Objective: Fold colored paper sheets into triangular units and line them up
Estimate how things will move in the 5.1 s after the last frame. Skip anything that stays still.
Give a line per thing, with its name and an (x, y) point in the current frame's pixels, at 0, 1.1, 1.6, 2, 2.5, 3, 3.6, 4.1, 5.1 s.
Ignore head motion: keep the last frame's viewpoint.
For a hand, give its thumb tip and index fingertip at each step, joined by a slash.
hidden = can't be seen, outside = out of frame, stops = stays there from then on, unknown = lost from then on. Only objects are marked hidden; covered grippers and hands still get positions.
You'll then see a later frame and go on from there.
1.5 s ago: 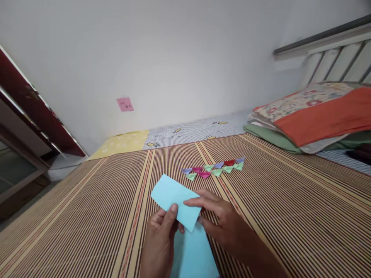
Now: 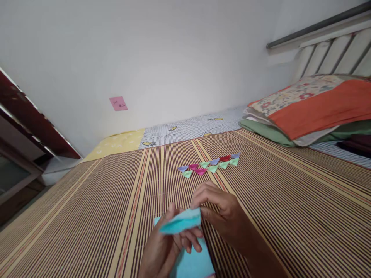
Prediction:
light blue folded paper: (182, 221) (174, 202) (182, 201) (177, 206) (194, 229) (197, 230) (199, 237) (203, 237) (187, 222)
left hand: (180, 206)/(193, 220) (171, 202)/(171, 205) (185, 204)/(184, 200) (174, 204)/(176, 208) (186, 222)/(192, 217) (188, 225)/(192, 214) (195, 229)/(201, 223) (197, 228)/(199, 238) (179, 211)/(180, 219)
right hand: (195, 204)/(194, 213) (184, 215)/(178, 220) (190, 199)/(190, 198) (192, 207)/(192, 202) (186, 210)/(190, 216) (190, 210)/(189, 212) (190, 208)/(192, 212) (198, 212)/(193, 211) (187, 217)/(190, 221)

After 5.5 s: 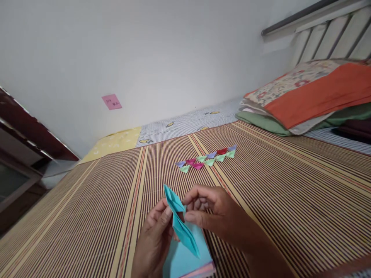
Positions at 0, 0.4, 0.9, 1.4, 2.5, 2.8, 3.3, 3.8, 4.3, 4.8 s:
light blue folded paper: (181, 220) (180, 221) (185, 210) (179, 211) (180, 196) (177, 207) (178, 209) (180, 212) (179, 213) (176, 208)
left hand: (175, 206)/(177, 207) (174, 209)/(177, 209) (172, 200)/(176, 198) (169, 198)/(176, 210) (175, 206)/(174, 192) (164, 205)/(172, 197) (165, 205)/(173, 198) (169, 211)/(176, 201) (177, 213)/(175, 199) (177, 208)/(173, 206)
right hand: (183, 219)/(183, 210) (183, 222)/(182, 213) (190, 205)/(190, 211) (187, 196)/(174, 200) (187, 190)/(192, 201) (187, 193)/(181, 188) (185, 220)/(178, 206) (182, 204)/(178, 208) stops

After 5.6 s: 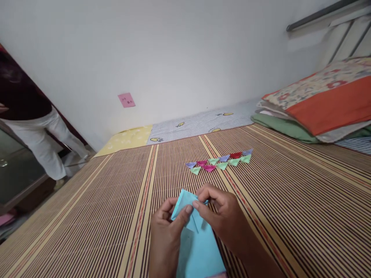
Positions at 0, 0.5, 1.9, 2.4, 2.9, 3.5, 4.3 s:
light blue folded paper: (188, 208) (188, 207) (207, 200) (204, 202) (204, 203) (204, 204) (205, 206)
left hand: (193, 205)/(187, 204) (189, 202)/(180, 199) (201, 191)/(196, 197) (200, 192)/(196, 199) (199, 193)/(196, 199) (201, 193)/(198, 200) (201, 194)/(196, 196)
right hand: (197, 202)/(203, 210) (196, 198)/(202, 210) (210, 194)/(216, 208) (209, 193)/(215, 207) (208, 196)/(215, 207) (207, 194)/(214, 208) (208, 196)/(215, 212)

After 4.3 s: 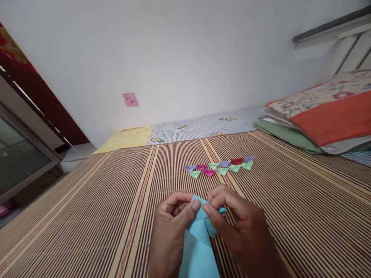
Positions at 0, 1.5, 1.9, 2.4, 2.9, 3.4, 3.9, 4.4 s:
light blue folded paper: (204, 214) (215, 208) (206, 224) (203, 220) (203, 218) (194, 193) (203, 189) (212, 196)
left hand: (201, 200)/(195, 202) (205, 204)/(206, 226) (202, 206)/(199, 216) (199, 206)/(194, 210) (197, 204)/(192, 211) (182, 194)/(180, 201) (206, 204)/(201, 206) (209, 202)/(204, 204)
right hand: (207, 203)/(215, 221) (215, 192)/(220, 209) (200, 210)/(213, 224) (204, 202)/(217, 220) (209, 197)/(213, 216) (210, 193)/(201, 186) (209, 196)/(208, 198) (208, 201)/(210, 208)

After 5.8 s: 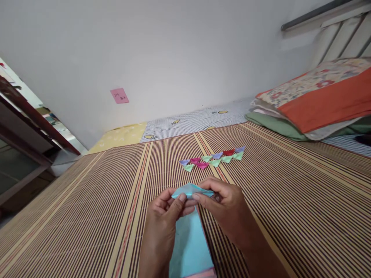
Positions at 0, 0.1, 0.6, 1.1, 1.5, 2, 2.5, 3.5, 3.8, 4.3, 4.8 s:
light blue folded paper: (191, 192) (191, 192) (188, 189) (186, 187) (187, 189) (187, 191) (188, 192) (185, 194) (193, 198) (204, 192) (205, 190)
left hand: (190, 194)/(187, 195) (191, 194)/(188, 195) (187, 193)/(184, 200) (187, 192)/(182, 196) (187, 192)/(181, 194) (188, 190)/(179, 185) (188, 189)/(189, 193) (189, 189)/(188, 201) (203, 194)/(202, 203) (204, 198)/(195, 191) (199, 197)/(195, 195)
right hand: (194, 193)/(195, 200) (194, 193)/(194, 197) (191, 190)/(193, 197) (194, 188)/(195, 200) (195, 187)/(197, 198) (195, 189)/(199, 199) (194, 192)/(198, 200) (199, 186)/(195, 192) (200, 185)/(199, 196) (210, 178)/(210, 190) (212, 177)/(211, 187)

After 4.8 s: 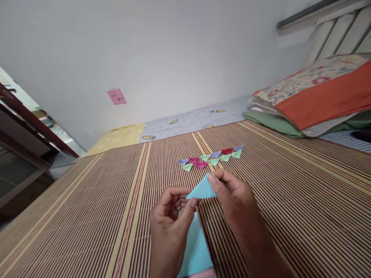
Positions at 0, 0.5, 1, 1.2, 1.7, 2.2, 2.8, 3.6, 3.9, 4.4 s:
light blue folded paper: (203, 189) (199, 195) (201, 204) (201, 205) (192, 197) (195, 203) (190, 200) (187, 192) (191, 191) (187, 187)
left hand: (196, 196)/(193, 195) (200, 196)/(198, 199) (204, 202)/(200, 214) (203, 201)/(198, 214) (196, 195)/(194, 200) (196, 198)/(196, 204) (183, 191)/(183, 200) (180, 186)/(180, 188) (184, 186)/(180, 189) (190, 188)/(188, 197)
right hand: (209, 176)/(208, 186) (203, 181)/(204, 194) (196, 192)/(199, 203) (196, 192)/(197, 201) (196, 195)/(205, 205) (207, 182)/(212, 209) (186, 203)/(197, 215) (192, 196)/(195, 204) (196, 189)/(197, 198) (197, 190)/(192, 194)

